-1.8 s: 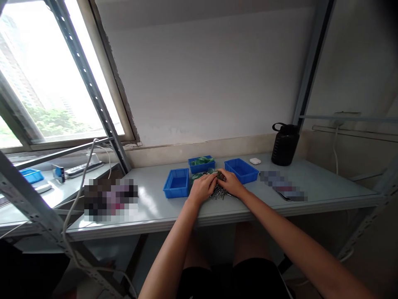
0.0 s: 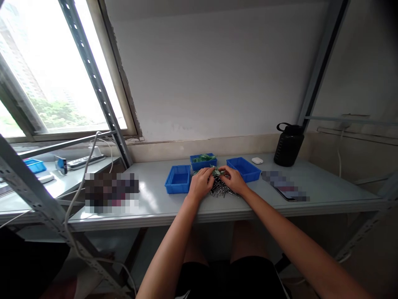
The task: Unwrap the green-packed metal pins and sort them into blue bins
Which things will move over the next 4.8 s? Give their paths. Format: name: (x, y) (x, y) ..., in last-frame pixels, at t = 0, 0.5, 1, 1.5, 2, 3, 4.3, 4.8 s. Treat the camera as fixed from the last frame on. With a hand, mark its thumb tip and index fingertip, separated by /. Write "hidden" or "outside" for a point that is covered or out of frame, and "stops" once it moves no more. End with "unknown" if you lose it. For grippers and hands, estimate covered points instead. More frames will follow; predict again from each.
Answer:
small green plastic pin packet: (216, 173) (215, 169) (209, 156) (205, 157) hidden hidden hidden hidden
left hand: (212, 175)/(216, 168) (210, 173)/(213, 171) (208, 178)/(209, 179) (207, 182)/(208, 182) (203, 183)/(207, 181) (211, 171)/(213, 169) (211, 172)/(213, 168) (208, 171)/(209, 161)
right hand: (221, 176)/(218, 172) (221, 169)/(218, 169) (214, 156)/(210, 153) (210, 161)/(207, 157) (215, 173)/(212, 173) (214, 173)/(213, 169) (219, 171)/(217, 169) (217, 172)/(215, 170)

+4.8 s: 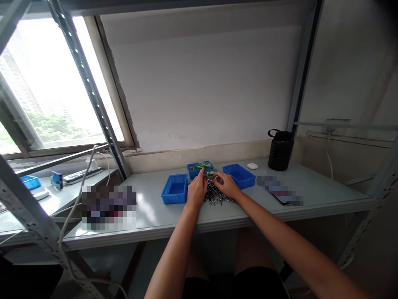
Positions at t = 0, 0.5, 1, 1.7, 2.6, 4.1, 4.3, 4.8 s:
left hand: (205, 179)/(205, 169) (212, 183)/(214, 175) (208, 179)/(205, 169) (207, 180)/(210, 174) (208, 180)/(206, 169) (208, 179)/(208, 173) (207, 179)/(206, 174) (207, 180)/(209, 178)

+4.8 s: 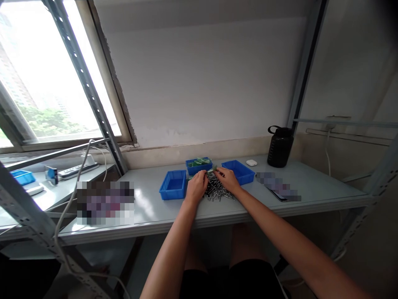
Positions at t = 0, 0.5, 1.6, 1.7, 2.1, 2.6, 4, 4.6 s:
small green plastic pin packet: (211, 172) (212, 174) (211, 171) (212, 171) (202, 158) (200, 161) hidden hidden
left hand: (206, 177)/(208, 175) (207, 178)/(208, 174) (207, 178)/(210, 174) (206, 178)/(209, 175) (203, 182)/(203, 182) (203, 178)/(204, 178) (196, 182)/(198, 180) (197, 182)/(199, 182)
right hand: (214, 172)/(215, 177) (215, 175)/(211, 170) (214, 175)/(211, 167) (214, 175)/(212, 164) (208, 159)/(203, 157) (204, 163)/(202, 162) (215, 175)/(211, 176) (215, 175)/(211, 176)

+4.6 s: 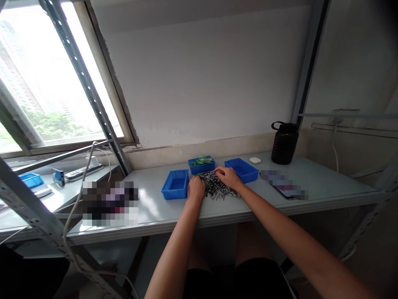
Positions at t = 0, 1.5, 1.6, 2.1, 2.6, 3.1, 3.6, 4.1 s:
left hand: (200, 181)/(202, 181) (204, 174)/(205, 172) (204, 174)/(205, 171) (206, 173)/(205, 169) (206, 173)/(204, 167) (208, 175)/(208, 172) (211, 178)/(210, 176) (209, 176)/(209, 177)
right hand: (218, 174)/(214, 174) (214, 174)/(211, 171) (214, 174)/(210, 170) (216, 172)/(210, 169) (218, 170)/(213, 170) (214, 174)/(213, 164) (215, 176)/(217, 177) (214, 175)/(214, 175)

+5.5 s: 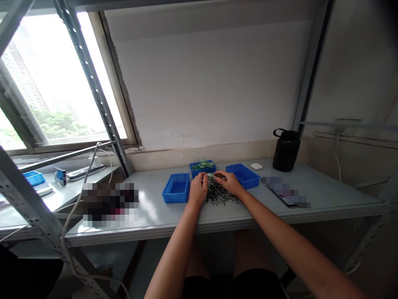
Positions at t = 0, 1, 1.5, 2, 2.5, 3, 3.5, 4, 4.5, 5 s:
small green plastic pin packet: (210, 176) (220, 189) (218, 198) (220, 198) (219, 196) (218, 195) stops
left hand: (206, 175)/(208, 174) (217, 192)/(216, 196) (217, 196)/(214, 202) (217, 196)/(214, 202) (217, 196)/(214, 198) (216, 196)/(213, 198) (217, 198)/(217, 200) (217, 199)/(214, 192) (216, 198)/(212, 202) (217, 200)/(213, 205)
right hand: (215, 177)/(213, 174) (225, 188)/(223, 189) (221, 194)/(220, 195) (222, 195)/(220, 195) (222, 196)/(220, 195) (222, 196)/(220, 196) (220, 205)/(215, 193) (221, 199)/(219, 195) (219, 199)/(222, 201) (220, 200)/(221, 203)

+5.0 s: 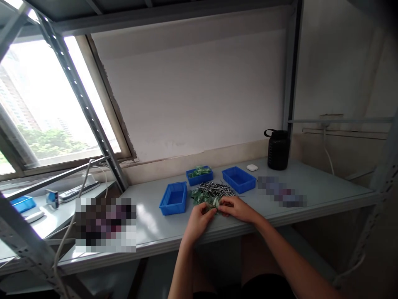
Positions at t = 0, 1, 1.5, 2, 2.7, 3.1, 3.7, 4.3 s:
small green plastic pin packet: (215, 203) (219, 200) (216, 204) (217, 204) (205, 168) (195, 172) (199, 170) (199, 170)
left hand: (216, 209)/(213, 215) (217, 208)/(220, 206) (215, 207)/(214, 209) (217, 210)/(214, 217) (212, 209)/(214, 211) (211, 212)/(215, 215) (205, 208)/(208, 211) (207, 202)/(204, 199)
right hand: (219, 209)/(221, 211) (218, 213)/(222, 210) (220, 207)/(220, 209) (220, 206)/(218, 209) (210, 169)/(207, 168) (195, 174)/(197, 175) (212, 192)/(208, 190) (223, 205)/(220, 205)

